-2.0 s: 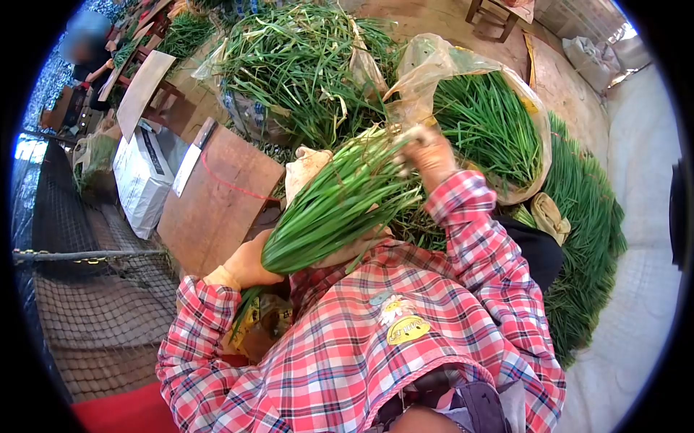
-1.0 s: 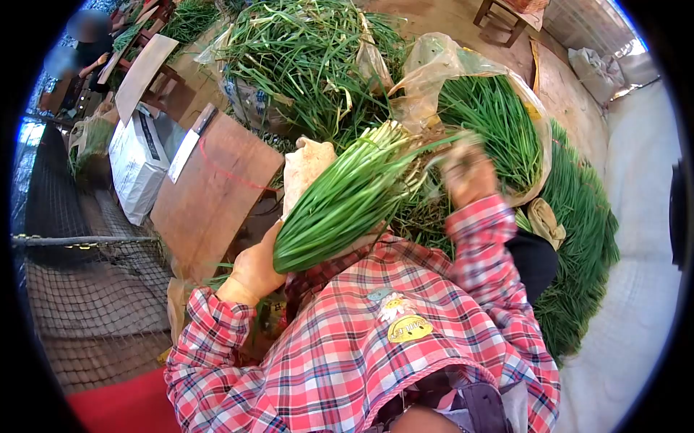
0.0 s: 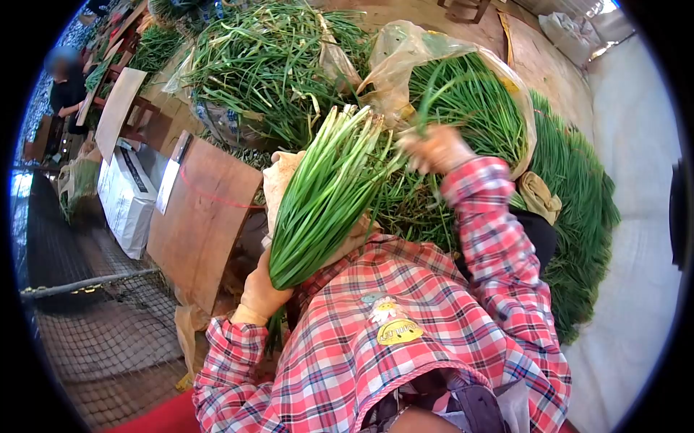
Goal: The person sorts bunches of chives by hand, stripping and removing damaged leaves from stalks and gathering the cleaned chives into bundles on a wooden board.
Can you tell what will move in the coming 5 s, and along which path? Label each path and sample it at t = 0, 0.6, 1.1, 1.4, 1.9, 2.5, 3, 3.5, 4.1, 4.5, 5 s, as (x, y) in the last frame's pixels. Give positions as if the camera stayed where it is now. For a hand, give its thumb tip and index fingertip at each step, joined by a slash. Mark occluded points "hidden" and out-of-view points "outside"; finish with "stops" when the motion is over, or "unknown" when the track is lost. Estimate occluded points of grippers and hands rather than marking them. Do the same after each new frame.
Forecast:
bunch of green chives: (322, 204) (323, 197) (316, 199) (316, 206) (308, 207) (310, 203) (314, 207) (313, 206) stops
left hand: (290, 279)/(273, 243) (304, 283)/(279, 245) (303, 282)/(276, 247) (298, 279)/(275, 246) (293, 290)/(271, 255) (299, 285)/(273, 253) stops
right hand: (401, 139)/(406, 143) (400, 138)/(394, 143) (437, 107)/(437, 100) (345, 172)/(345, 152) (443, 139)/(450, 134) (328, 252)/(331, 252) (326, 177)/(345, 142) (408, 102)/(408, 98) (364, 144)/(378, 133) (340, 197)/(350, 195) (402, 124)/(401, 116)

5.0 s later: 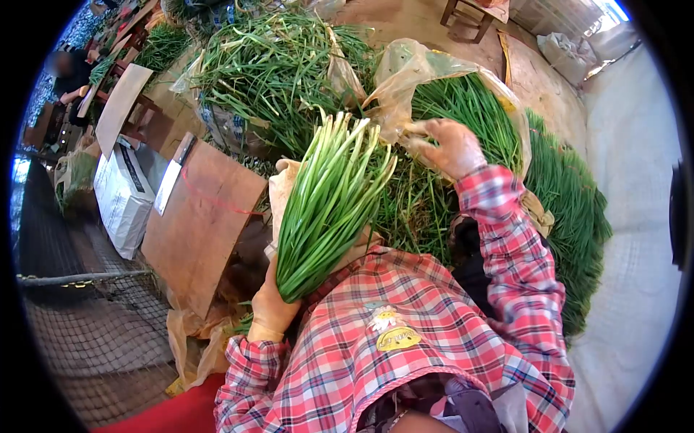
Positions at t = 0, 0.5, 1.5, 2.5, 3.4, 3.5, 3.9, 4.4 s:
bunch of green chives: (323, 211) (330, 215) (321, 227) (318, 222) (317, 248) (316, 251) (314, 254) (321, 258)
left hand: (302, 286)/(277, 252) (301, 285)/(280, 251) (265, 283)/(255, 249) (280, 295)/(265, 257) (262, 294)/(262, 254) (256, 296)/(262, 257) (254, 295)/(264, 257) (251, 291)/(268, 259)
right hand: (411, 139)/(409, 132) (371, 161)/(361, 138) (366, 237)/(360, 253) (565, 148)/(561, 155) (374, 180)/(374, 172) (398, 156)/(396, 153) (363, 203)/(373, 191) (371, 194)/(360, 167)

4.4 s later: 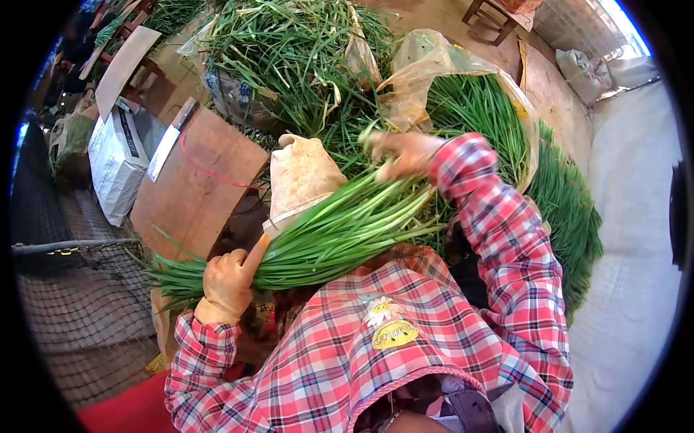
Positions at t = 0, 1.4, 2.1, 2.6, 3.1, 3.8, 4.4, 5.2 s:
bunch of green chives: (321, 240) (324, 205) (324, 206) (323, 204) (326, 207) (308, 197) stops
left hand: (242, 270)/(265, 237) (287, 291)/(272, 254) (293, 288)/(277, 254) (293, 287)/(276, 255) (297, 287)/(278, 254) (290, 304)/(292, 271) (295, 308)/(295, 276) (297, 306)/(299, 278)
right hand: (382, 179)/(372, 149) (419, 243)/(406, 250) (400, 167)/(393, 154) (454, 147)/(460, 147) (407, 153)/(411, 149) (414, 121)/(408, 120) (357, 149)/(359, 144) (358, 166)/(360, 149)

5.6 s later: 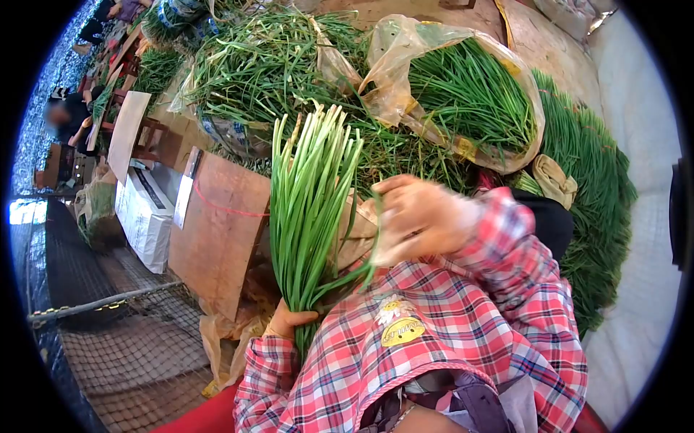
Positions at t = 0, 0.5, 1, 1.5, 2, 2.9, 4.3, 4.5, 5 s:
bunch of green chives: (307, 216) (302, 217) (294, 221) (282, 199) (306, 198) (299, 206) (321, 210) (317, 208) (324, 209)
left hand: (314, 314)/(315, 290) (307, 318)/(318, 288) (299, 321)/(314, 303) (295, 322)/(312, 285) (305, 322)/(322, 289) (298, 322)/(318, 283) (318, 299)/(309, 273) stops
right hand: (390, 255)/(384, 250) (388, 132)/(383, 138) (449, 127)/(456, 118) (359, 265)/(361, 255) (451, 143)/(448, 117) (465, 123)/(463, 110) (365, 150)/(365, 140) (370, 176)/(372, 167) (363, 161)/(362, 147)

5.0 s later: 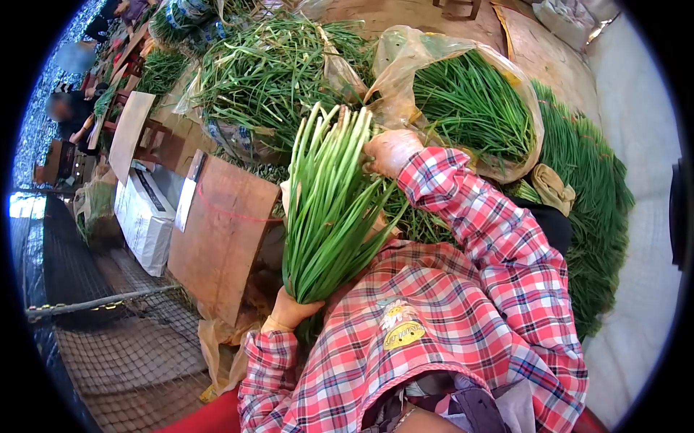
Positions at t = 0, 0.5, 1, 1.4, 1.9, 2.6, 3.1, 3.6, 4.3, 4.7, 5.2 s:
bunch of green chives: (330, 214) (330, 220) (334, 213) (339, 213) (330, 219) (335, 223) (333, 240) (336, 247) (332, 250) (328, 246) (163, 156)
left hand: (323, 303)/(315, 277) (313, 308)/(306, 283) (321, 300)/(307, 273) (324, 295)/(309, 271) (316, 305)/(308, 280) (269, 277)/(267, 239) (268, 290)/(274, 254) (266, 290)/(277, 256) (261, 289)/(280, 257) (260, 294)/(268, 257) (145, 262)/(121, 226)
right hand: (370, 168)/(368, 155) (442, 139)/(445, 133) (337, 268)/(344, 260) (350, 191)/(353, 187) (485, 137)/(486, 138) (403, 164)/(406, 159) (399, 191)/(399, 162) (406, 176)/(398, 164) (432, 162)/(429, 153) (412, 168)/(403, 155) (279, 306)/(256, 279)

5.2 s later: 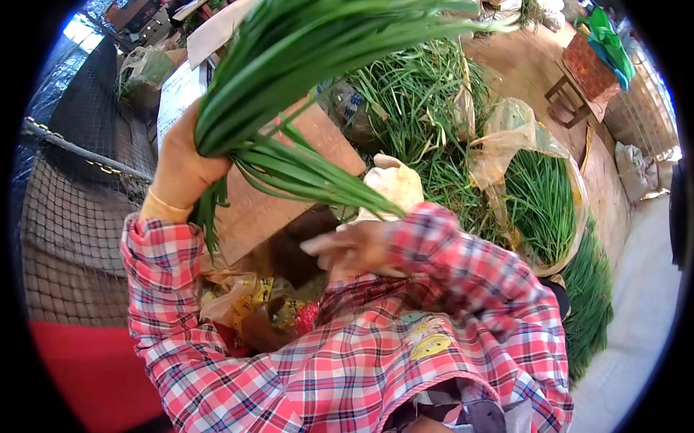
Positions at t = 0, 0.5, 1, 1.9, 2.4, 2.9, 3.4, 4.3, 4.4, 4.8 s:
bunch of green chives: (298, 65) (279, 108) (286, 171) (254, 195) (262, 195) (272, 182) stops
left hand: (228, 151)/(226, 94) (209, 166)/(207, 127) (235, 202)/(243, 175) (302, 217)/(293, 187) (249, 188)/(243, 191) (185, 208)/(187, 208) (366, 173)/(368, 161) (529, 195)/(538, 184) (526, 212)/(536, 203) (505, 241)/(510, 229)
right hand: (335, 278)/(315, 238) (301, 117)/(284, 106) (304, 162)/(309, 166) (294, 174)/(284, 170) (304, 186)/(291, 170) (305, 190)/(293, 174) (433, 156)/(430, 140) (552, 239)/(572, 227) (544, 248)/(570, 228) (555, 231)/(579, 218)

